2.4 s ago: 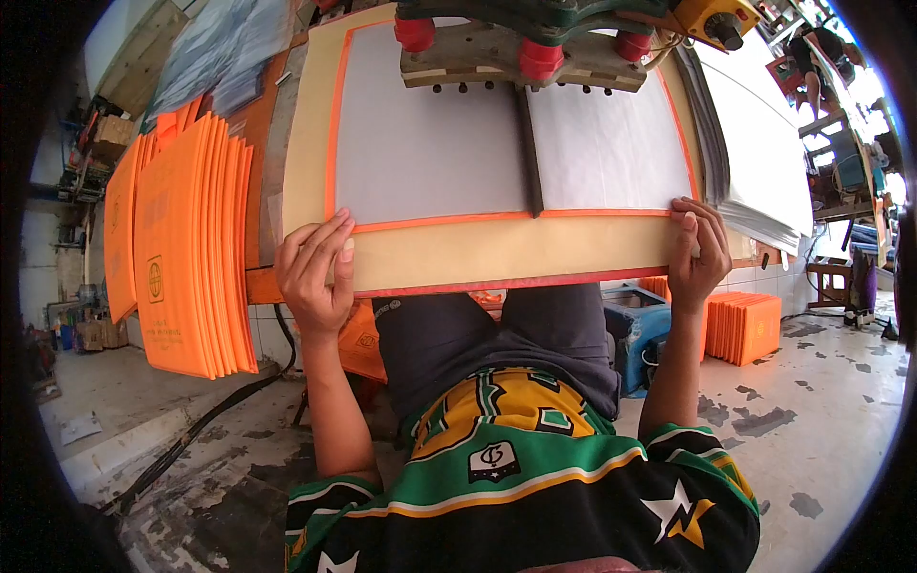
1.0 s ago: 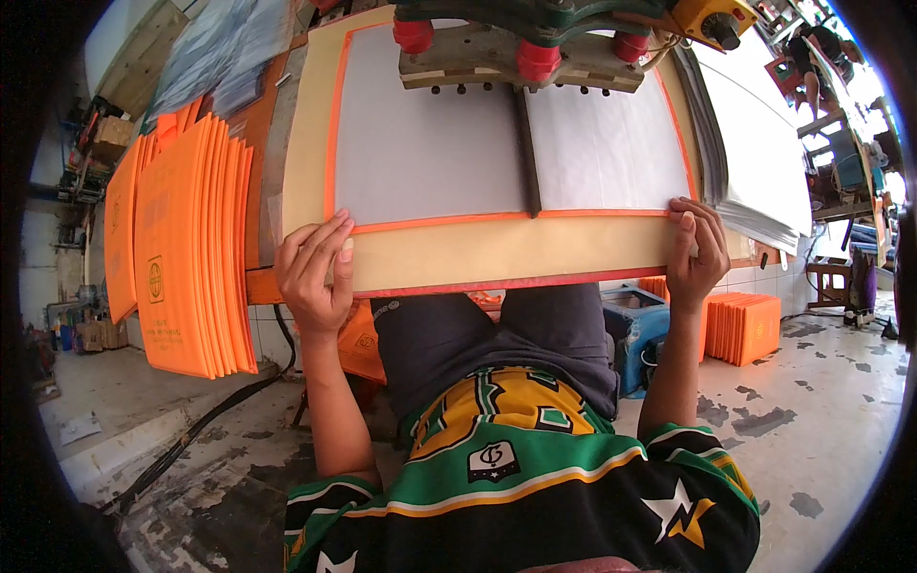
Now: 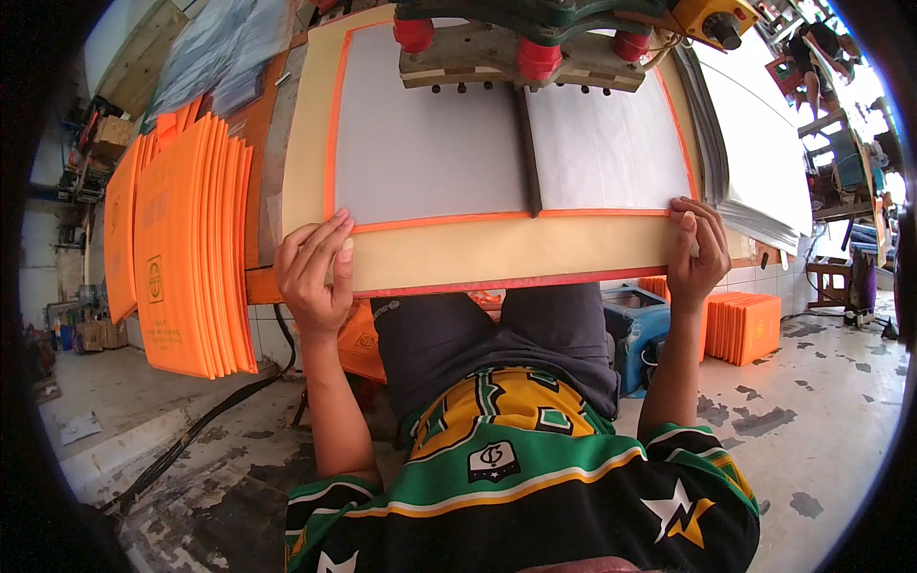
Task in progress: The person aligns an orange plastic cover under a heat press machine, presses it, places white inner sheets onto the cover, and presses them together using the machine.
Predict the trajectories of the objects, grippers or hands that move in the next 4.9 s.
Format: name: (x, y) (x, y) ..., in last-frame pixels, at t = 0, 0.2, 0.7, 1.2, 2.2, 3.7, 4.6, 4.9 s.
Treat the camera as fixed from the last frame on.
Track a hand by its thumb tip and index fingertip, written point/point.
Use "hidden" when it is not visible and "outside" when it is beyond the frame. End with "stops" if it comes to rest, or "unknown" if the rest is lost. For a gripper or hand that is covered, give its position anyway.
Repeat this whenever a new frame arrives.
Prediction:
left hand: (345, 243)/(347, 218) (346, 243)/(347, 219) (346, 243)/(347, 220) (345, 242)/(348, 219) (343, 242)/(346, 220) (335, 245)/(333, 233) (330, 242)/(334, 232) (324, 241)/(331, 231)

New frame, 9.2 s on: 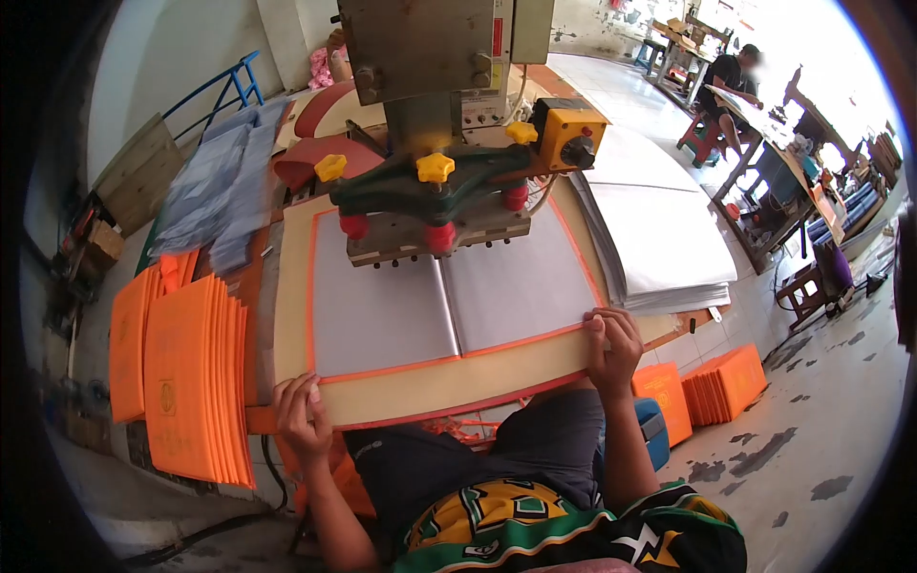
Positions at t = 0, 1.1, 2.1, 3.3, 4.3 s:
left hand: (312, 389)/(314, 379) (320, 389)/(312, 376) (322, 389)/(321, 372) (323, 384)/(319, 373) (360, 381)/(357, 376)
right hand: (596, 318)/(591, 322) (598, 317)/(590, 321) (583, 320)/(581, 316) (587, 325)/(580, 320) (544, 330)/(544, 327)

